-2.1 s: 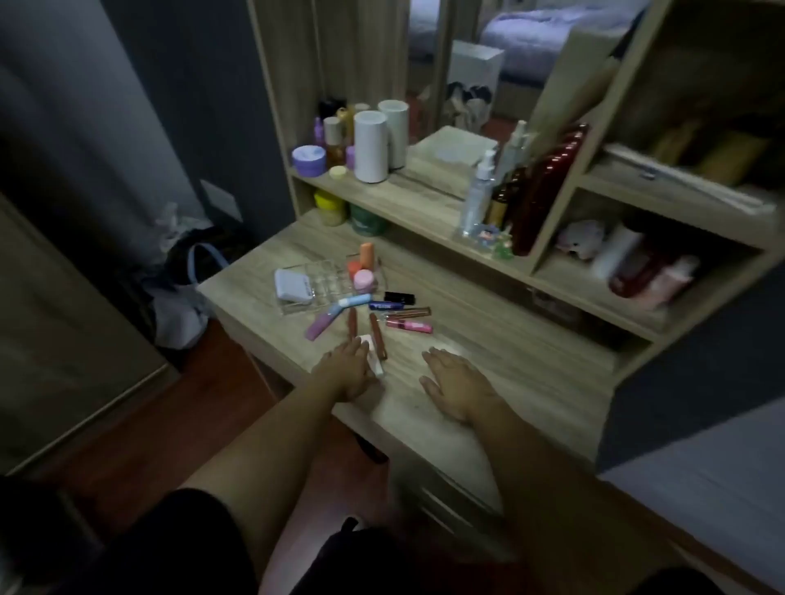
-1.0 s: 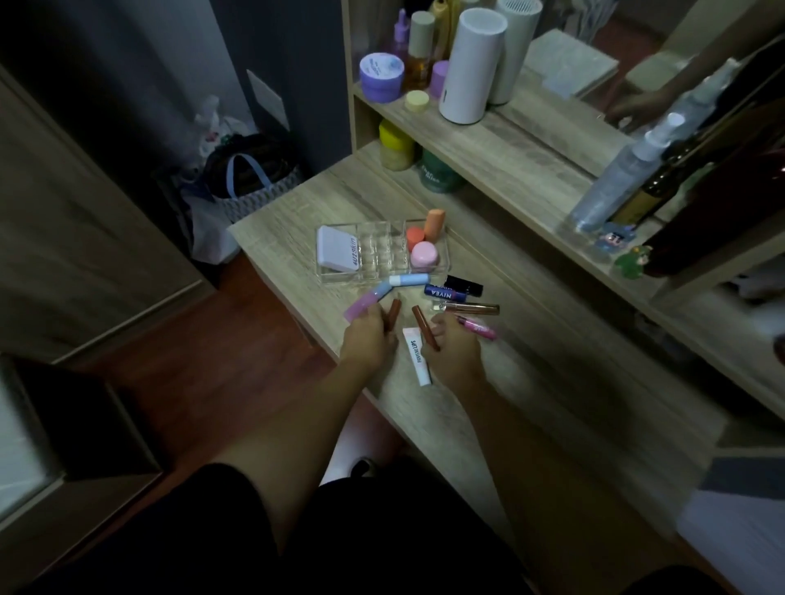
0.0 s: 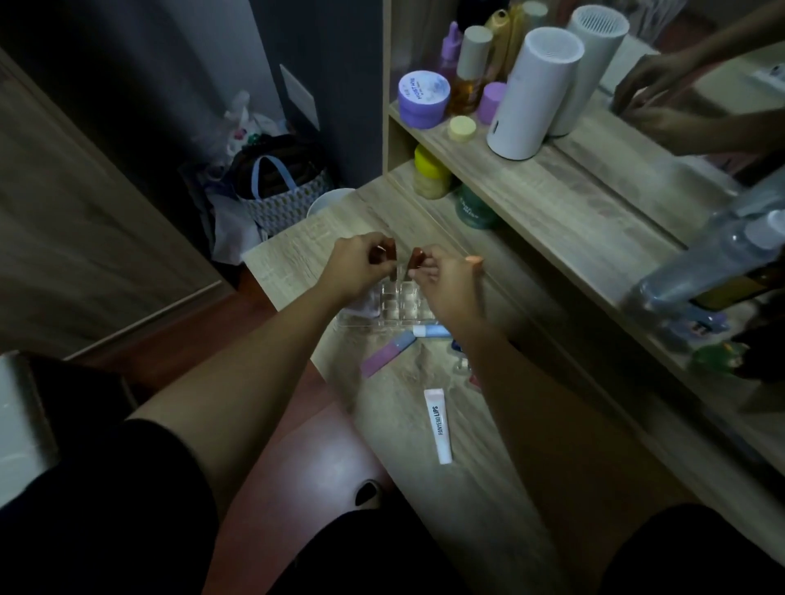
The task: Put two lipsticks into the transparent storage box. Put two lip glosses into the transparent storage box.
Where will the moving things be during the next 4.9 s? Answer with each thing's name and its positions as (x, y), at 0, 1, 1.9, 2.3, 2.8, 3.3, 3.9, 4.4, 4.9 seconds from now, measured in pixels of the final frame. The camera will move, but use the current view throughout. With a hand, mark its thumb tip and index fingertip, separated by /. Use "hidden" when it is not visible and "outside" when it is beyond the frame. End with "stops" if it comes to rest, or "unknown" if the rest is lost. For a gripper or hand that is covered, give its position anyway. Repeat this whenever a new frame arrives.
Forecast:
purple and blue lip gloss: (388, 353) (388, 353) (398, 348) (407, 338) (385, 288) (384, 285) stops
rose-gold lip gloss with clear top: (464, 364) (464, 364) (474, 364) (476, 340) (456, 268) (435, 269) (430, 265) (429, 259) (429, 259)
left hand: (391, 266)/(389, 253) (385, 272)/(381, 241) (395, 363)/(385, 347) (401, 353)/(394, 328) (385, 285)/(389, 280) (391, 291)/(390, 272) (396, 291)/(380, 267) (423, 340)/(411, 340) (460, 415)/(431, 400)
right hand: (414, 274)/(414, 260) (421, 266)/(421, 246) (492, 371)/(486, 355) (486, 354)/(482, 340) (462, 271)/(470, 246) (442, 271)/(440, 252) (437, 273)/(439, 245) (494, 324)/(487, 304) (502, 399)/(488, 388)

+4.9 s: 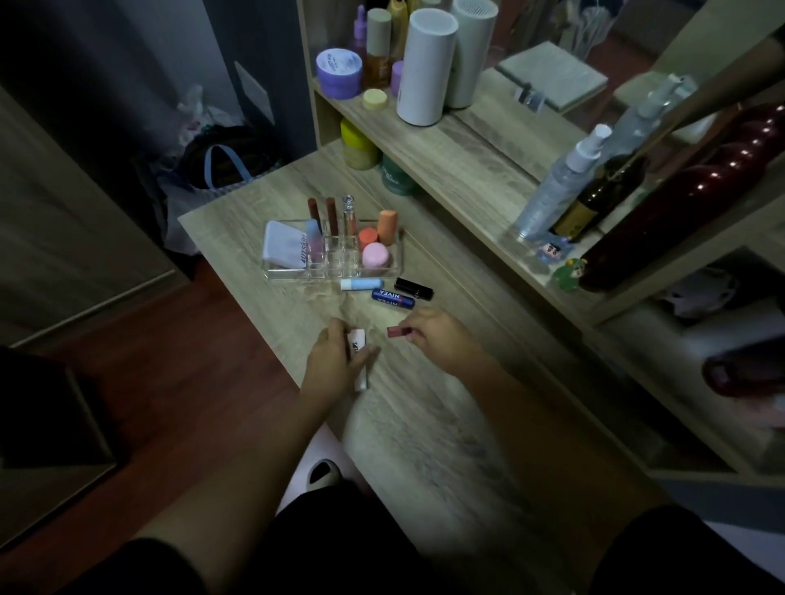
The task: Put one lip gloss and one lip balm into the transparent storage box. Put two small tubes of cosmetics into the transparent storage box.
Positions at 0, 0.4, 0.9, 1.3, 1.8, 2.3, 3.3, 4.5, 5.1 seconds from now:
white lip balm tube: (358, 356) (352, 345) (315, 243) (323, 233) hidden hidden (330, 235) stops
pink lip gloss: (404, 330) (403, 330) (377, 256) (359, 224) (351, 236) stops
light blue lip balm stick: (362, 283) (362, 283) (362, 283) (362, 283) (362, 283) (362, 283) (356, 289) (310, 257) (312, 255)
dark blue Nivea lip balm: (392, 298) (392, 298) (392, 298) (392, 298) (392, 298) (392, 298) (386, 304) (335, 256) (331, 254)
left hand: (373, 346)/(349, 336) (363, 340)/(336, 320) (320, 232)/(325, 236) (316, 223)/(319, 216) (327, 224)/(324, 217) (330, 222)/(322, 215) (345, 303)/(335, 293) (311, 262)/(309, 251) (310, 265)/(305, 260)
right hand: (411, 332)/(402, 325) (402, 338)/(398, 316) (379, 249)/(386, 236) (351, 234)/(359, 218) (350, 245)/(356, 227) (348, 248)/(353, 229) (388, 307)/(389, 293) (332, 265)/(336, 249) (362, 273)/(367, 257)

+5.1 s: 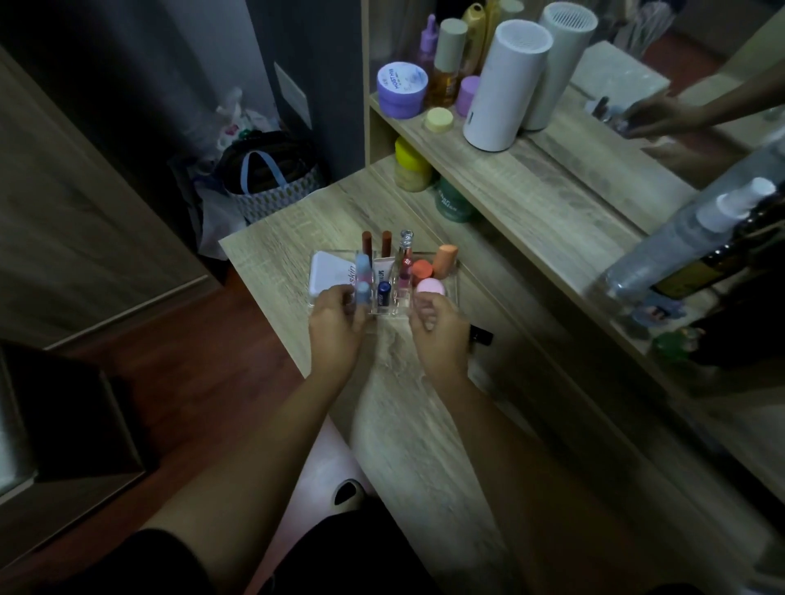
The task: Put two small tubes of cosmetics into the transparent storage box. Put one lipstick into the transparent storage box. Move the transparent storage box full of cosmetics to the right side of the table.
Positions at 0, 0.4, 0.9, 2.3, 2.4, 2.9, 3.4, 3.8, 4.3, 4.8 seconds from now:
slim brown lipstick: (367, 243) (367, 243) (367, 243) (367, 243) (367, 243) (367, 243) (367, 244) (386, 253) (476, 305) (585, 406)
slim brown lipstick: (386, 244) (386, 244) (386, 244) (386, 244) (386, 244) (386, 244) (386, 243) (405, 255) (498, 314) (611, 427)
purple and blue lip gloss: (363, 266) (363, 266) (363, 266) (363, 266) (363, 266) (363, 266) (363, 267) (379, 274) (458, 322) (555, 414)
rose-gold lip gloss with clear top: (406, 245) (406, 245) (406, 245) (406, 245) (406, 245) (406, 245) (406, 244) (427, 258) (520, 326) (637, 450)
white lip balm tube: (383, 270) (383, 270) (383, 270) (383, 270) (383, 270) (383, 270) (382, 271) (398, 282) (479, 336) (573, 437)
pink lip gloss: (405, 269) (405, 269) (405, 269) (405, 269) (405, 269) (405, 269) (405, 269) (422, 281) (502, 344) (596, 453)
light blue lip balm stick: (363, 292) (363, 293) (363, 293) (363, 293) (363, 293) (363, 293) (363, 293) (374, 302) (447, 350) (532, 444)
dark blue Nivea lip balm: (384, 293) (384, 293) (384, 293) (384, 293) (384, 293) (384, 293) (383, 292) (396, 303) (469, 360) (554, 463)
black lipstick: (478, 335) (463, 336) (421, 295) (402, 294) (402, 294) (402, 294) (403, 294) (415, 309) (488, 370) (573, 481)
transparent storage box: (384, 283) (384, 283) (384, 283) (384, 283) (384, 283) (383, 284) (384, 283) (397, 295) (476, 354) (570, 466)
left hand: (361, 305)/(356, 298) (386, 354)/(385, 347) (389, 383)/(389, 345) (360, 352)/(354, 342) (337, 341)/(330, 334) (347, 315)/(322, 284) (351, 311)/(322, 272) (362, 319)/(339, 271) (424, 361)/(415, 301) (507, 445)/(510, 374)
right hand: (417, 315)/(423, 296) (460, 341)/(463, 325) (424, 298)/(433, 284) (411, 307)/(422, 275) (415, 309)/(427, 281) (420, 320)/(451, 272) (419, 317)/(448, 269) (429, 335)/(469, 292) (492, 405)/(554, 366) (579, 523)/(634, 503)

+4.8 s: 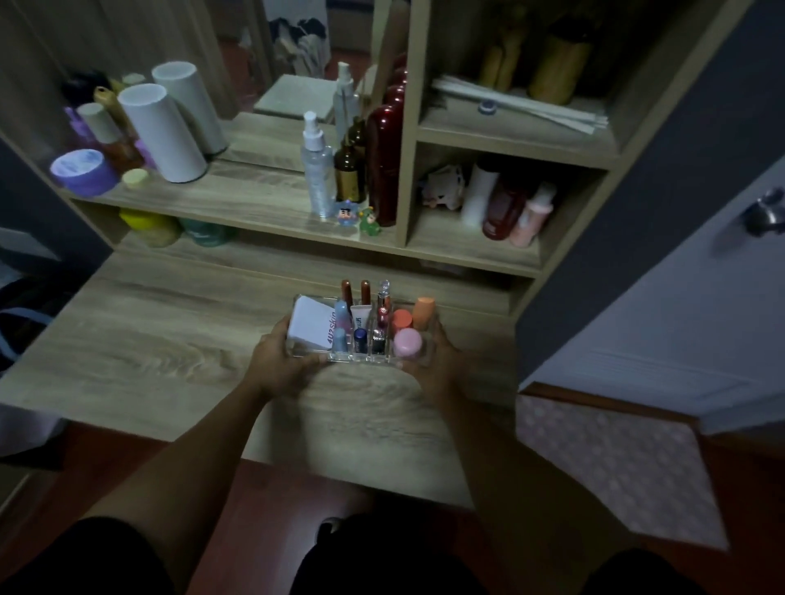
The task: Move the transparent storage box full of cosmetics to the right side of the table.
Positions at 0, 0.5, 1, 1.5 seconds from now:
slim brown lipstick: (347, 292) (387, 295) (390, 289) (390, 284)
slim brown lipstick: (365, 292) (403, 296) (405, 291) (405, 285)
purple and blue lip gloss: (341, 312) (380, 313) (382, 307) (382, 302)
rose-gold lip gloss with clear top: (385, 293) (420, 298) (422, 295) (422, 288)
white lip balm tube: (361, 317) (397, 318) (398, 313) (399, 308)
pink lip gloss: (383, 317) (418, 320) (418, 314) (418, 309)
light blue lip balm stick: (340, 340) (376, 339) (377, 330) (377, 326)
dark blue Nivea lip balm: (361, 340) (395, 340) (395, 333) (396, 328)
black lipstick: (379, 342) (412, 344) (411, 337) (412, 331)
transparent storage box: (362, 331) (398, 332) (398, 325) (398, 321)
left hand: (331, 355)/(307, 312) (362, 352)/(348, 312) (362, 344)/(349, 305) (364, 340)/(349, 299)
right hand: (399, 363)/(423, 329) (427, 365)/(458, 321) (425, 361)/(461, 319) (429, 353)/(458, 325)

